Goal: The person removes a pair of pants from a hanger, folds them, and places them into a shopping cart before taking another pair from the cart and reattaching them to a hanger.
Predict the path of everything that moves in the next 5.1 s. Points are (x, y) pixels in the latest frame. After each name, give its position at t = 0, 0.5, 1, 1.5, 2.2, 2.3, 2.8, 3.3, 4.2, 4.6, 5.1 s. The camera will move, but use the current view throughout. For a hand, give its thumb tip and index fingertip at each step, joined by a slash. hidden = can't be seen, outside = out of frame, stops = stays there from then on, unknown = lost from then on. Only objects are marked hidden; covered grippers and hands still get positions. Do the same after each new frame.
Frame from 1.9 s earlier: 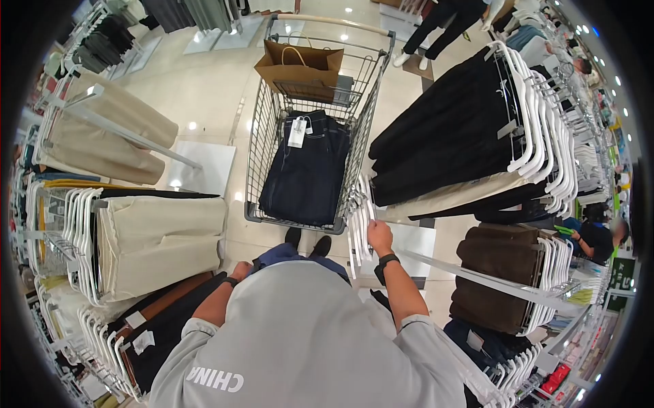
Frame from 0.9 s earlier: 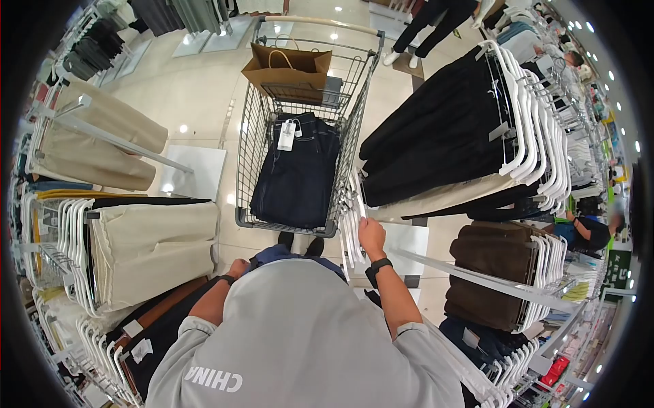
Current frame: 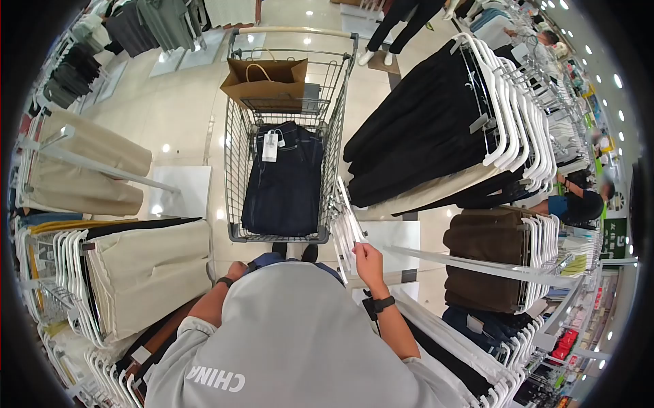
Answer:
white clip hanger: (350, 216) (346, 228) (338, 233) (330, 227) (336, 229) (334, 230) (347, 218) (353, 220) (348, 246) (341, 249) (331, 247)
left hand: (247, 267)/(245, 271) (245, 268)/(243, 272) (247, 262)/(245, 265) (247, 256)/(245, 258) (245, 258)/(243, 261) (244, 257)/(242, 260) (258, 260)/(256, 263) (264, 255)/(263, 256) (305, 191)/(300, 206) (297, 202)/(291, 218) (283, 206)/(280, 222)
right hand: (359, 244)/(356, 250) (358, 265)/(355, 273) (361, 274)/(353, 285) (347, 279)/(340, 286) (335, 276)/(335, 278) (333, 278)/(334, 279) (360, 268)/(362, 267) (367, 266)/(369, 265) (382, 288)/(372, 289) (371, 280)/(370, 284) (364, 273)/(368, 278)

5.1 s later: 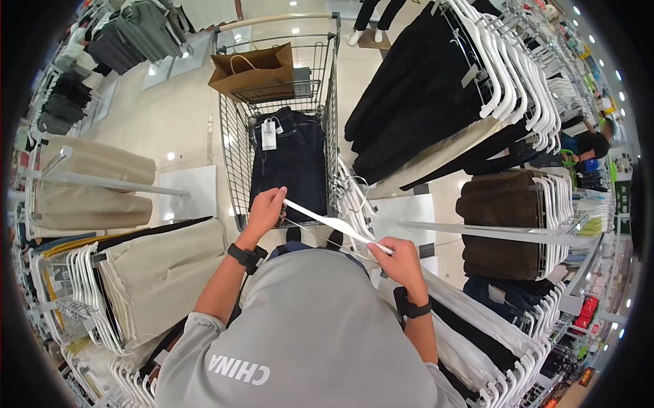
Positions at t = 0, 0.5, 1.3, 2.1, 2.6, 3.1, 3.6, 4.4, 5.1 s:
white clip hanger: (336, 223) (342, 227) (373, 200) (307, 185) (299, 184) (305, 174) (327, 145) (338, 158) (336, 165)
dark blue jeans with white tag: (289, 163) (289, 163) (289, 163) (289, 163) (281, 157) (288, 163) (291, 165) (280, 156) (265, 165)
left hand: (283, 188)/(283, 204) (292, 192)/(291, 207) (308, 239)/(304, 238) (264, 188)/(262, 186) (270, 173)/(265, 169) (275, 169)/(262, 167) (278, 176)/(264, 174) (279, 168)/(280, 171) (274, 183)/(272, 182)
right hand: (372, 246)/(379, 251) (376, 250)/(381, 253) (396, 237)/(392, 236) (329, 202)/(325, 204) (320, 207)/(323, 204) (329, 208)/(327, 208) (349, 199)/(351, 193) (352, 178)/(355, 174) (347, 195)/(352, 182)

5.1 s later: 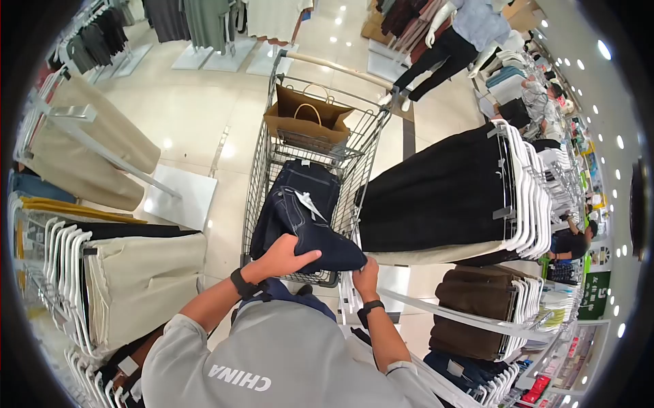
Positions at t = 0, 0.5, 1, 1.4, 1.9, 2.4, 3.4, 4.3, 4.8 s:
white clip hanger: (357, 240) (340, 291) stops
dark blue jeans with white tag: (310, 233) (319, 303) (325, 313) (315, 314) (298, 314) (299, 293) (261, 303) (303, 296) (305, 296)
left hand: (317, 255)/(312, 252) (329, 347)/(307, 340) (305, 338)/(305, 334) (276, 294)/(294, 300) (281, 295)/(291, 286) (269, 270)/(275, 253) (261, 215)/(289, 236) (227, 259)/(249, 262) (256, 274)/(263, 274)
right hand: (355, 266)/(362, 256) (348, 310)/(339, 294) (367, 330)/(356, 309) (351, 358)/(335, 327) (330, 362)/(305, 322) (344, 329)/(322, 307) (286, 402)/(261, 378) (352, 333)/(338, 316) (355, 328)/(343, 314)

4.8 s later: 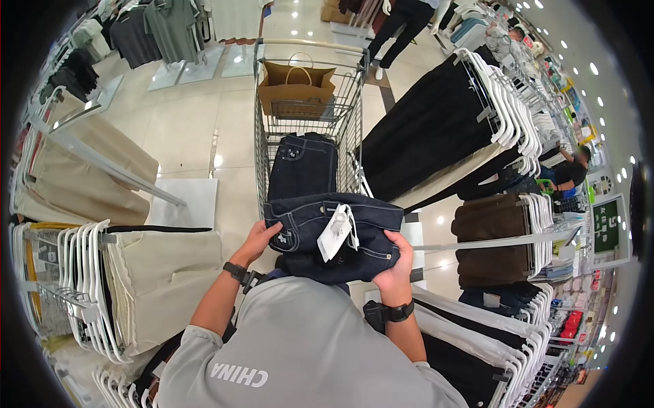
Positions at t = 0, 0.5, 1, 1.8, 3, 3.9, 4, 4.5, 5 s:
dark blue jeans with white tag: (332, 235) (328, 232) (321, 233) (322, 228) (318, 230) (321, 232) (321, 232) (333, 225) (338, 235)
left hand: (280, 224)/(287, 223) (276, 218)/(281, 216) (283, 226)/(287, 220) (283, 213)/(285, 211) (305, 225)/(306, 219) (311, 232)/(308, 231) (311, 231)/(309, 229) (305, 219)/(305, 216) (289, 208)/(291, 208)
right hand: (390, 232)/(374, 221) (385, 233)/(370, 225) (366, 239)/(357, 233) (371, 235)/(362, 229) (345, 237)/(340, 234) (342, 240)/(338, 238) (345, 238)/(341, 234) (369, 236)/(364, 232) (404, 253)/(402, 247)

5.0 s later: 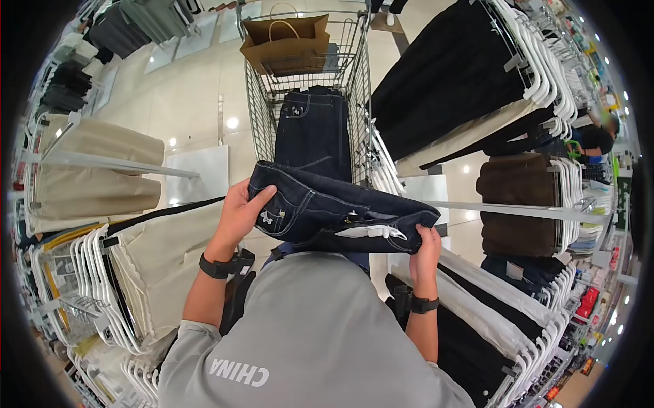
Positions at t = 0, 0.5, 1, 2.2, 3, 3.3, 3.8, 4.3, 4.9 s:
white clip hanger: (384, 155) (384, 155) (384, 155) (384, 155) (384, 155) (384, 155) (384, 155) (384, 155) (376, 141)
dark blue jeans with white tag: (337, 211) (334, 209) (325, 212) (343, 205) (360, 198) (364, 201) (367, 200) (399, 190) (400, 194)
left hand: (274, 187)/(278, 186) (268, 188)/(273, 184) (263, 204)/(266, 196) (290, 196)/(287, 195) (313, 187)/(310, 188) (319, 191)/(318, 191) (339, 189)/(334, 183) (375, 233)/(375, 223) (374, 227)/(372, 218)
right hand: (419, 226)/(416, 219) (415, 223)/(412, 215) (403, 224)/(401, 216) (399, 202)/(394, 199) (415, 189)/(413, 187) (419, 198)/(416, 195) (416, 189)/(407, 185) (392, 145)/(392, 144) (385, 155)/(384, 149)

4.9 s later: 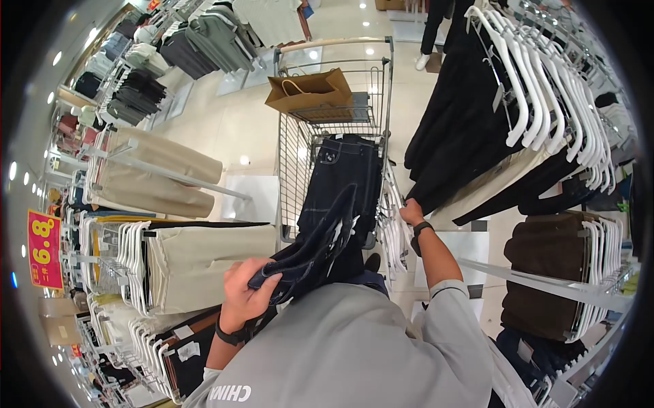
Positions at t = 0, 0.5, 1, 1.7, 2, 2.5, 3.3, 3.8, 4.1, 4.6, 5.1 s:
white clip hanger: (395, 194) (398, 191) (407, 184) (385, 227) (335, 248) (301, 271) (208, 327) (235, 347) (228, 334) (223, 322) (231, 311)
dark blue jeans with white tag: (312, 253) (325, 260) (315, 268) (326, 294) (284, 295) (253, 305) (230, 302) (226, 317) (223, 311) (217, 310) (223, 305)
left hand: (277, 273)/(272, 265) (291, 277)/(285, 270) (285, 288)/(277, 280) (316, 298)/(313, 287) (283, 295)/(281, 284) (261, 306)/(262, 299) (246, 356)/(248, 347) (222, 320)/(223, 314) (216, 308)/(218, 304) (219, 308)/(217, 303) (229, 313)/(229, 300)
right hand: (403, 208)/(405, 202) (406, 207)/(411, 209) (412, 211)/(414, 211) (403, 281)/(398, 284) (352, 303)/(348, 303) (313, 320)/(318, 315) (209, 332)/(219, 314) (239, 353)/(249, 344) (233, 336)/(238, 334) (227, 323)/(232, 321) (233, 316)/(236, 308)

